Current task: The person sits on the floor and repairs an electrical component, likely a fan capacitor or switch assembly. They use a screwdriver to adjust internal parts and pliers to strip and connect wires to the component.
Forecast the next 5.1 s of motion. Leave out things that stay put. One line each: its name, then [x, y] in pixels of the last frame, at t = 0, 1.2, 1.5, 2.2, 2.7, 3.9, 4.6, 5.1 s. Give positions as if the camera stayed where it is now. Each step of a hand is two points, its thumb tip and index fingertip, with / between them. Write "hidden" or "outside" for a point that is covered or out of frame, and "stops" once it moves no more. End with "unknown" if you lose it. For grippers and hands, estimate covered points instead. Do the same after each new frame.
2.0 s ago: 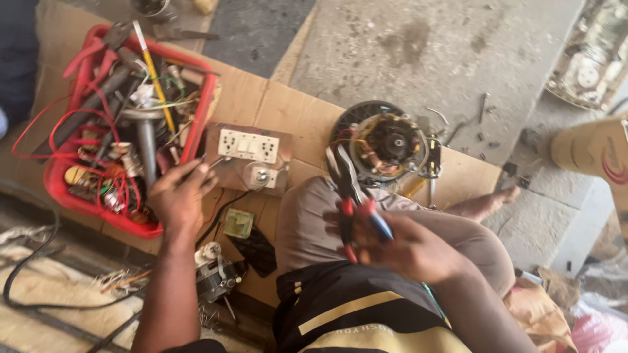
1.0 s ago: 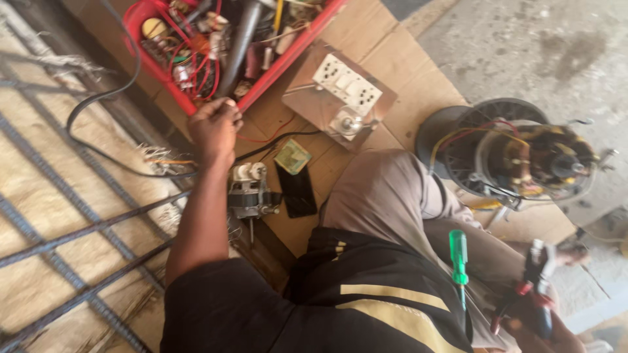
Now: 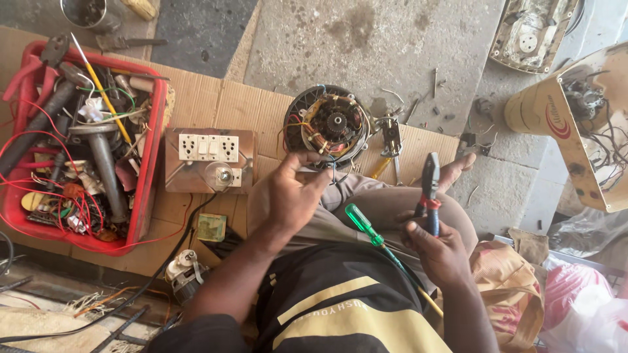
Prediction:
pliers with red and blue handles: [429, 199] [427, 202] [427, 203] [377, 191] [345, 198] [323, 173] [360, 189] [363, 188]
left hand: [329, 170]/[323, 159] [325, 170]/[333, 162] [332, 175]/[344, 165] [342, 159]/[346, 151] [318, 161]/[321, 151] [290, 137]/[292, 125] [343, 164]/[349, 159] [346, 160]/[349, 157]
right hand: [411, 226]/[401, 222] [403, 232]/[398, 220] [403, 237]/[400, 228] [363, 226]/[359, 208] [346, 225]/[336, 211] [336, 207]/[328, 197] [364, 232]/[344, 217] [363, 226]/[345, 211]

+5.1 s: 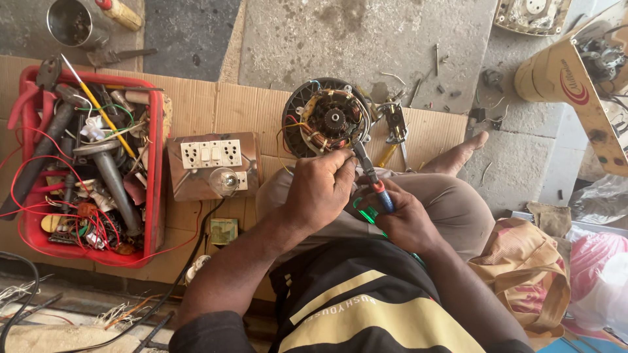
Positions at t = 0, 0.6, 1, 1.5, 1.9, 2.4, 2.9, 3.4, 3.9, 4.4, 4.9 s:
pliers with red and blue handles: [374, 181] [371, 183] [373, 183] [376, 183] [378, 180] [373, 179] [339, 178] [334, 164] [339, 174] [341, 175] [337, 179]
left hand: [354, 157]/[356, 153] [353, 161]/[357, 158] [351, 161]/[357, 157] [353, 165]/[352, 152] [355, 163]/[349, 177] [350, 163]/[345, 183] [303, 159]/[306, 148] [299, 148]/[303, 144] [305, 155]/[309, 153] [320, 155]/[322, 152] [311, 156]/[316, 156]
right hand: [378, 220]/[357, 206] [376, 216]/[362, 209] [371, 222]/[367, 221] [379, 220]/[372, 217] [388, 206]/[379, 201] [393, 227]/[376, 223] [357, 213]/[352, 200] [353, 200]/[350, 191] [353, 209]/[349, 198] stops

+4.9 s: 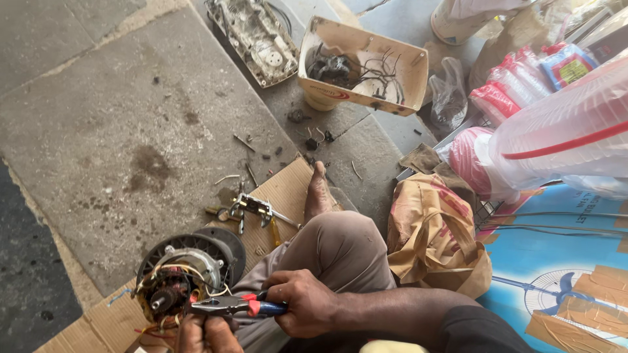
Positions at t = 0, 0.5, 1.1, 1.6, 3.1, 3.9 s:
pliers with red and blue handles: [242, 306] [265, 297] [263, 304] [265, 295] [334, 237] [330, 233]
left hand: [208, 308]/[214, 301] [221, 310]/[227, 314] [216, 314]/[222, 317] [221, 310]/[230, 308] [214, 311]/[202, 299] [207, 291]/[198, 285]
right hand: [277, 311]/[269, 306] [309, 317]/[298, 326] [312, 317]/[295, 325] [307, 314]/[290, 326] [357, 267]/[348, 264] [355, 262]/[345, 259]

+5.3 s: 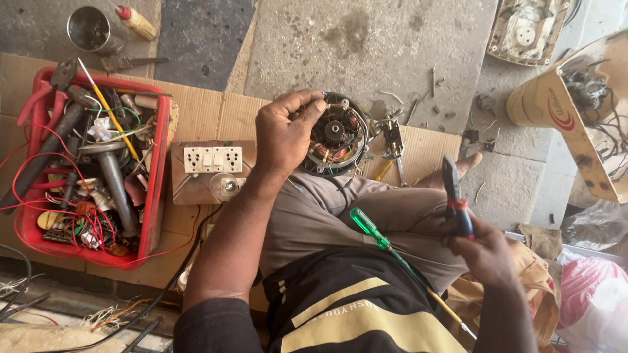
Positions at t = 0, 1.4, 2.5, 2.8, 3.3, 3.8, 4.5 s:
pliers with red and blue handles: [456, 201] [329, 67] [287, 65] [287, 66] [295, 64] [298, 62] [391, 72]
left hand: [323, 103]/[321, 94] [301, 104]/[294, 86] [266, 123]/[264, 120] [260, 113]/[262, 110] [270, 116]/[268, 108] [266, 98]/[266, 94] [311, 80]/[314, 81]
right hand: [452, 242]/[445, 225] [332, 107]/[335, 106] [289, 106]/[298, 110] [286, 105]/[297, 105] [295, 103]/[299, 102] [298, 101]/[303, 100] [375, 105]/[377, 122]

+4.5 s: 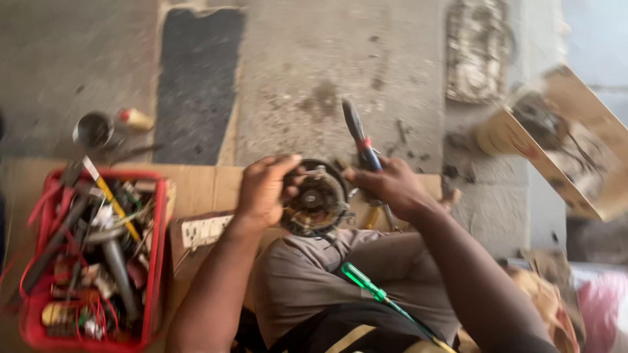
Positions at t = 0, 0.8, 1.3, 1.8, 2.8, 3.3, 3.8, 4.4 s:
pliers with red and blue handles: [362, 142] [351, 157] [354, 161] [336, 160] [341, 164] stops
left hand: [292, 161]/[295, 161] [250, 146]/[253, 143] [296, 167]/[299, 161] [304, 160]/[311, 155] [308, 161]/[315, 161] [311, 160]/[314, 161] [315, 163]/[313, 162] [317, 163]/[314, 163]
right hand: [353, 173]/[359, 185] [377, 189]/[364, 185] [383, 198]/[364, 187] [361, 192]/[358, 189] [359, 185]/[363, 197] [365, 192]/[371, 197] [359, 198]/[360, 199] [364, 202]/[365, 204]

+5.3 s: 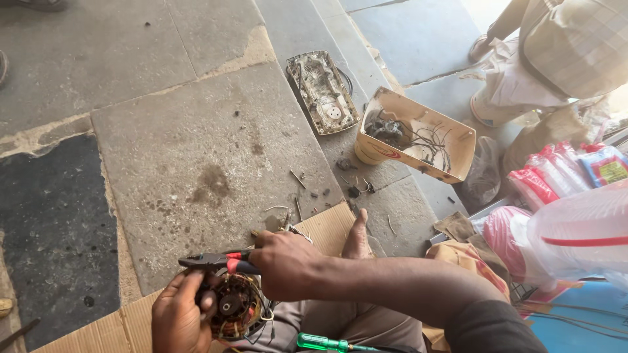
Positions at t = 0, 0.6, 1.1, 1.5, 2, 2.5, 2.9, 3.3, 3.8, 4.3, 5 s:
pliers with red and blue handles: [226, 262] [237, 260] [253, 260] [251, 261] [250, 253] [252, 255] [254, 254] [261, 231] [348, 200] [365, 238] [412, 306]
left hand: [197, 271]/[205, 270] [200, 267]/[212, 275] [214, 267]/[225, 276] [212, 269]/[224, 281] [240, 257]/[229, 261] [242, 258]/[232, 260] [241, 256]/[230, 261] [245, 253]/[214, 273] [229, 262]/[215, 263] [204, 285]/[178, 274] [213, 310]/[209, 303]
right hand: [276, 276]/[266, 272] [277, 283]/[277, 285] [304, 271]/[288, 278] [300, 265]/[290, 273] [278, 277]/[280, 283] [274, 281]/[275, 285] [271, 279]/[275, 287] [270, 264]/[268, 262] [369, 231]/[346, 209] [415, 273]/[399, 271] [452, 327]/[432, 328]

